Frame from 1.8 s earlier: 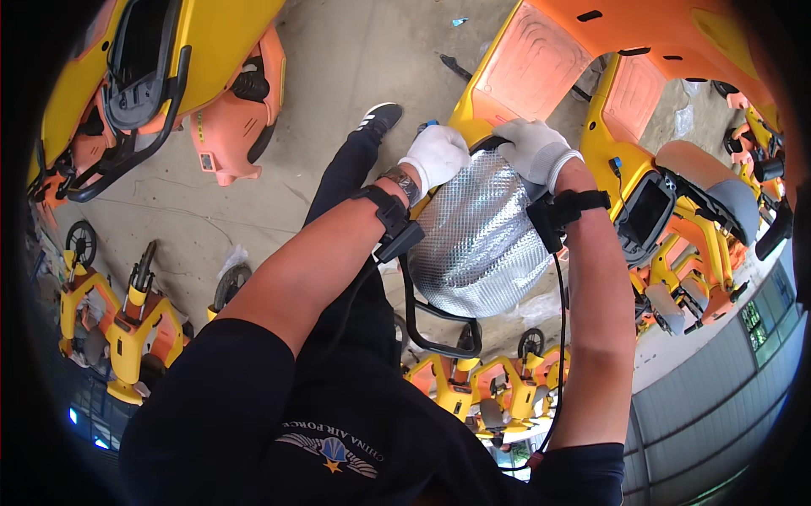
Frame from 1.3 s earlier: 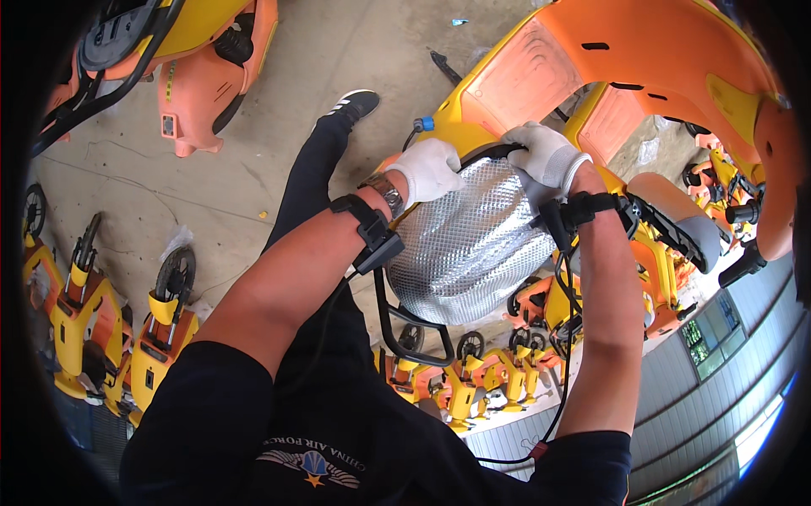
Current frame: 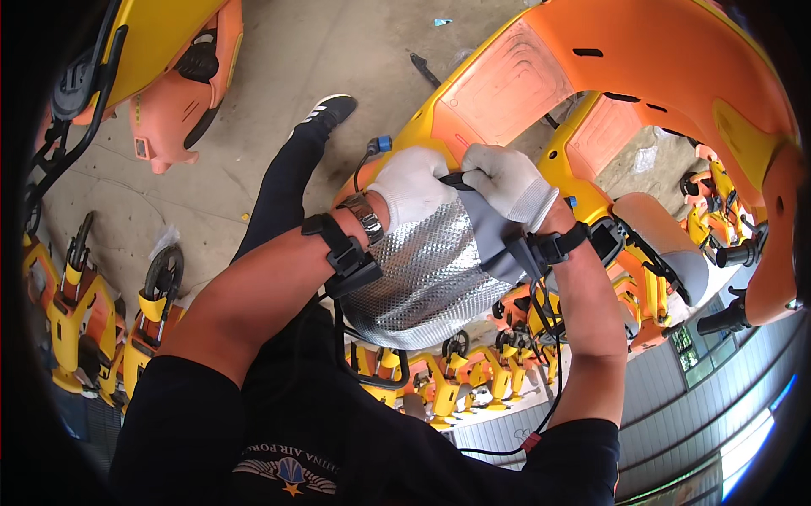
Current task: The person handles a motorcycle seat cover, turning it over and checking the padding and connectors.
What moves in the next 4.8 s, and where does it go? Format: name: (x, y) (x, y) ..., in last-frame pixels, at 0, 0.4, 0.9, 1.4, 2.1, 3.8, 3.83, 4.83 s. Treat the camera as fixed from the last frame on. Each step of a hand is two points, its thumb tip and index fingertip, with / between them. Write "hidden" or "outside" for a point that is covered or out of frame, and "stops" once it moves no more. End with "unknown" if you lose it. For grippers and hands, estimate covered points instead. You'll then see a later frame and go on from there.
silver and gray seat cover: (433, 266) (437, 263) (436, 256) (434, 256) (432, 257) (640, 216) (644, 219) (624, 284)
hinged scooter seat with black underside: hidden hidden hidden hidden hidden (561, 237) (563, 238) (577, 296)
left hand: (453, 196)/(438, 185) (455, 195)/(444, 189) (446, 172)/(437, 172) (446, 173)/(439, 174) (400, 169)/(399, 170) (591, 219)/(672, 171) (595, 219)/(681, 179) (600, 292)/(653, 274)
right hand: (477, 180)/(470, 169) (477, 189)/(470, 179) (459, 169)/(451, 165) (495, 158)/(492, 149) (503, 196)/(503, 177) (412, 354)/(409, 331) (404, 355)/(401, 333) (503, 297)/(503, 264)

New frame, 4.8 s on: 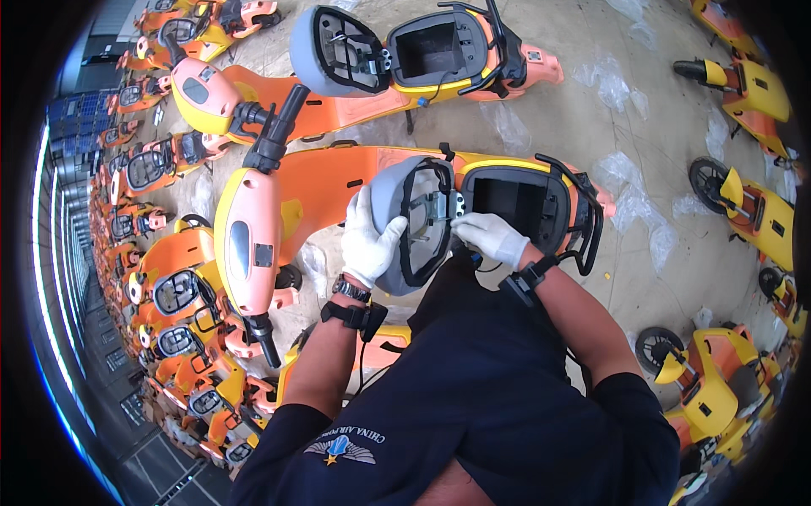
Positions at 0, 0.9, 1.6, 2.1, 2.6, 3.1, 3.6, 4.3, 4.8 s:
silver and gray seat cover: (389, 209) (385, 218) (394, 229) (394, 245) (403, 244) (418, 237) (425, 226) (436, 232) (423, 217)
hinged scooter seat with black underside: (419, 223) (412, 229) (420, 226) (402, 249) (410, 248) (424, 240) (433, 231) (446, 238) (430, 224)
left hand: (405, 223)/(367, 188) (370, 212)/(368, 192) (373, 242)/(370, 224) (386, 249)/(385, 242) (402, 253)/(391, 242) (419, 262)/(403, 248) (438, 241)/(412, 222) (444, 238)/(428, 231) (457, 241)/(439, 229)
right hand: (463, 229)/(457, 226) (399, 219)/(400, 223) (441, 239)/(442, 239) (388, 213)/(383, 212) (405, 214)/(391, 215) (432, 226)/(416, 178) (445, 222)/(434, 182) (460, 218)/(440, 217) (459, 217)/(448, 215)

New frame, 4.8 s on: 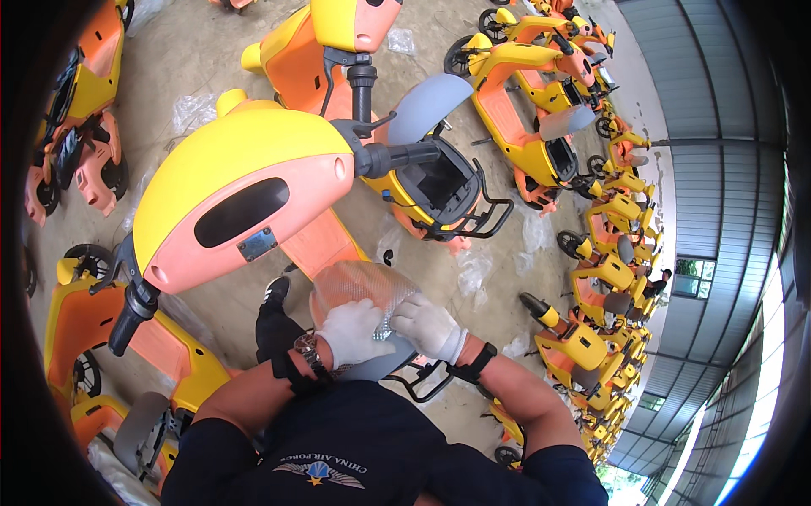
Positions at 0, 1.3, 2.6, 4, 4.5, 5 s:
silver and gray seat cover: (370, 310) (355, 315) (355, 302) stops
left hand: (392, 349)/(374, 327) (322, 373)/(300, 352) (311, 340)/(302, 327) (314, 341)/(306, 332) stops
right hand: (405, 334)/(398, 327) (373, 357)/(390, 334) (332, 362)/(324, 354) (336, 364)/(335, 357) (324, 358)/(327, 348) (331, 367)/(332, 347)

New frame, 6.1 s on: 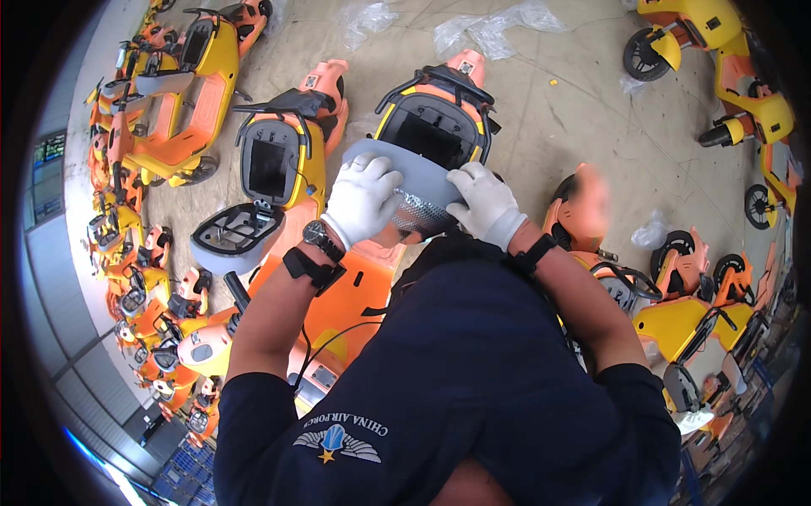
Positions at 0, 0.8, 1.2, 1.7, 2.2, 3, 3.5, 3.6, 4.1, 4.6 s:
silver and gray seat cover: (412, 192) (409, 188) (408, 195) (394, 230) (378, 236) stops
hinged scooter seat with black underside: (412, 192) (409, 188) (408, 195) (394, 220) (380, 223) (377, 233) stops
left hand: (397, 198)/(402, 181) (399, 174)/(400, 162) (407, 193)/(416, 168) (383, 254)/(380, 238) (384, 263)/(370, 252) (395, 260)/(380, 249) (406, 265)/(391, 269) (407, 266)/(392, 269) (412, 261)/(395, 265) (412, 258)/(394, 261)
right hand: (454, 208)/(455, 179) (437, 183)/(439, 180) (435, 190)/(438, 182) (414, 203)/(414, 214) (403, 241)/(401, 235) (419, 243)/(399, 232) (413, 257)/(389, 243) (412, 257)/(390, 244) (416, 252)/(403, 245) (413, 260)/(405, 246)

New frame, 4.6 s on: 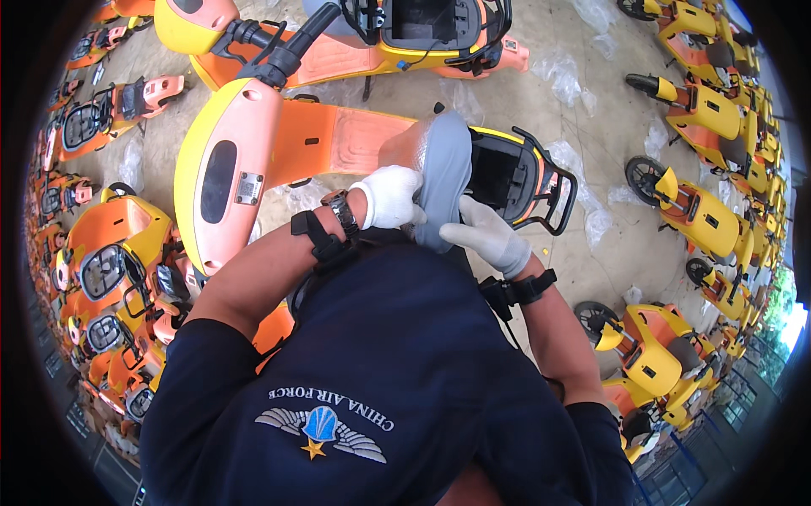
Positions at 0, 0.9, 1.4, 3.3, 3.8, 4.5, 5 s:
silver and gray seat cover: (438, 175) (424, 173) (391, 164) (461, 182) (435, 176) (443, 178) (451, 184)
hinged scooter seat with black underside: (442, 177) (434, 175) (427, 166) (466, 184) (457, 173) (463, 174) (462, 185)
left hand: (424, 218)/(408, 198) (397, 189)/(387, 194) (366, 179)/(366, 183) (452, 204)/(444, 208) (416, 223)/(405, 222) (425, 220)/(415, 214) (418, 218)/(411, 217)
right hand: (447, 232)/(440, 210) (434, 226)/(438, 209) (429, 229)/(426, 207) (471, 236)/(468, 226) (455, 232)/(447, 230) (463, 230)/(452, 234) (474, 240)/(465, 242)

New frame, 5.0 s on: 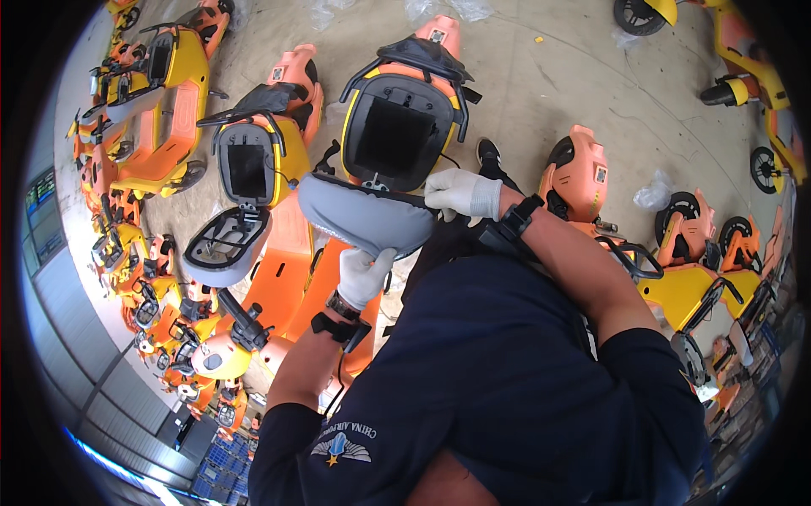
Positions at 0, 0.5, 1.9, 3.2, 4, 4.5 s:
silver and gray seat cover: (365, 218) (365, 215) (355, 223) (357, 218) (353, 228) (353, 229)
left hand: (393, 254)/(393, 257) (398, 248)/(393, 253) (366, 252)/(366, 262) (337, 224)/(342, 243) (338, 251)/(341, 256) (325, 242)/(338, 248)
right hand: (431, 204)/(435, 209) (385, 197)/(396, 203) (339, 184)/(336, 187) (341, 180)/(337, 174) (333, 187)/(324, 188) (333, 188)/(327, 192)

